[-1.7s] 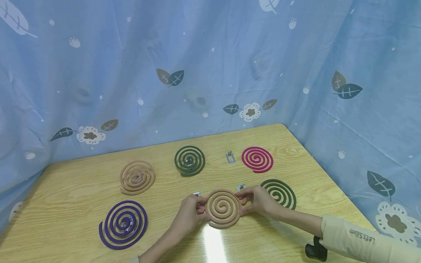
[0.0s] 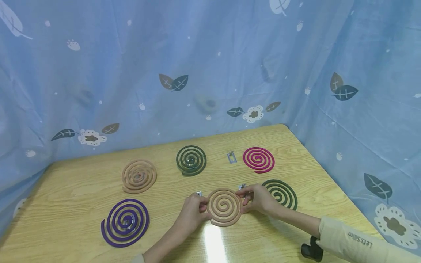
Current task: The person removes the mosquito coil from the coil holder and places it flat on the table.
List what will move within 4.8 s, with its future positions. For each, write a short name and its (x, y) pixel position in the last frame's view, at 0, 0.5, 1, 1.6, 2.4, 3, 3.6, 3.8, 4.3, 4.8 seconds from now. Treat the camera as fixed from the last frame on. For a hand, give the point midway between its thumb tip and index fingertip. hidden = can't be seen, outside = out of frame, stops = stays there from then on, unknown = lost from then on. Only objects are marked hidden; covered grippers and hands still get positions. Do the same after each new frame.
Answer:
left hand: (213, 213) (211, 213) (209, 211) (192, 185) (180, 164) stops
right hand: (240, 206) (240, 206) (244, 203) (232, 187) (212, 159) (204, 153) (203, 155) (203, 155) (204, 157) (205, 158)

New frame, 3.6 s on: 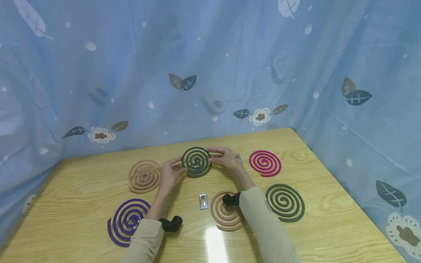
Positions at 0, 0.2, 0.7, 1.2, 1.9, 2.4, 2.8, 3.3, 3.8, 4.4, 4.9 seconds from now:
dark green mosquito coil: (197, 161) (196, 161) (196, 161) (196, 160) (197, 160) (199, 160) (202, 162) (205, 165) (209, 166) (214, 167) (216, 168)
left hand: (185, 164) (185, 164) (184, 163) (184, 164) (186, 164) (187, 164) (191, 165) (194, 169) (198, 169) (202, 170) (206, 171)
right hand: (208, 156) (209, 156) (210, 158) (210, 160) (212, 160) (213, 160) (216, 163) (219, 164) (223, 166) (227, 166) (230, 168)

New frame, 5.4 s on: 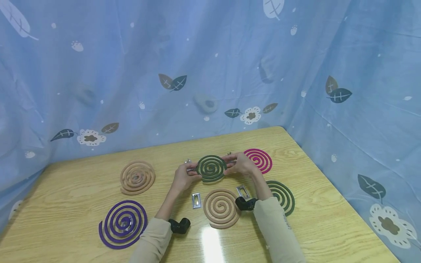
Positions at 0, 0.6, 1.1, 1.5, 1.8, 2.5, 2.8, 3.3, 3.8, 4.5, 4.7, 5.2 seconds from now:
left hand: (200, 172) (201, 171) (201, 172) (201, 173) (202, 173) (201, 173) (201, 173) (201, 173) (201, 173) (196, 171) (187, 180) (148, 208)
right hand: (224, 167) (225, 167) (226, 169) (226, 169) (227, 170) (227, 170) (228, 170) (227, 169) (227, 170) (229, 159) (231, 160) (232, 180)

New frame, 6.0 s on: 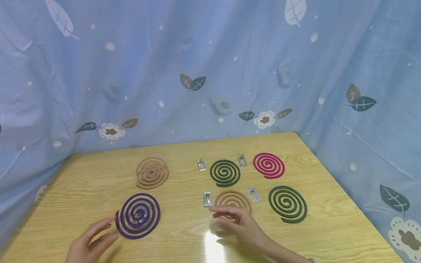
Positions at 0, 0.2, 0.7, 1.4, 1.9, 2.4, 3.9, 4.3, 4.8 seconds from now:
purple mosquito coil: (139, 216) (139, 216) (139, 216) (139, 216) (139, 215) (139, 215) (143, 209) (148, 209) (152, 209)
left hand: (115, 227) (117, 228) (120, 222) (122, 216) (124, 210) (122, 211) (126, 214) (129, 215) (134, 212)
right hand: (215, 217) (203, 222) (182, 216) (163, 213) (158, 215) (155, 214) (156, 209) (162, 207) (168, 206)

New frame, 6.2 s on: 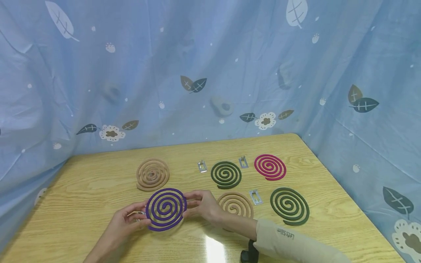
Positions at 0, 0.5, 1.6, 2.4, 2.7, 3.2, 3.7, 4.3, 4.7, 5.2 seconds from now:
purple mosquito coil: (166, 209) (170, 209) (174, 214) (176, 216) (178, 216) (178, 218) (179, 216) stops
left hand: (149, 214) (153, 215) (158, 220) (161, 222) (163, 219) (164, 221) (165, 219) (166, 216) stops
right hand: (182, 207) (186, 208) (190, 212) (192, 213) (193, 212) (193, 215) stops

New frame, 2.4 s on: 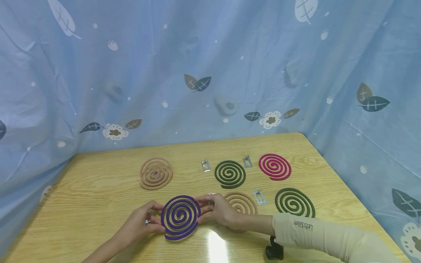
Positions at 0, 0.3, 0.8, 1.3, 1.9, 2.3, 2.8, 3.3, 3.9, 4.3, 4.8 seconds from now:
left hand: (165, 221) (167, 218) (168, 220) (169, 219) (170, 215) (170, 216) (170, 215) (170, 214) (170, 217) (169, 215) (163, 198)
right hand: (196, 213) (197, 212) (197, 215) (199, 214) (200, 214) (200, 214) (200, 216) (199, 216) (200, 216) (199, 209) (183, 188)

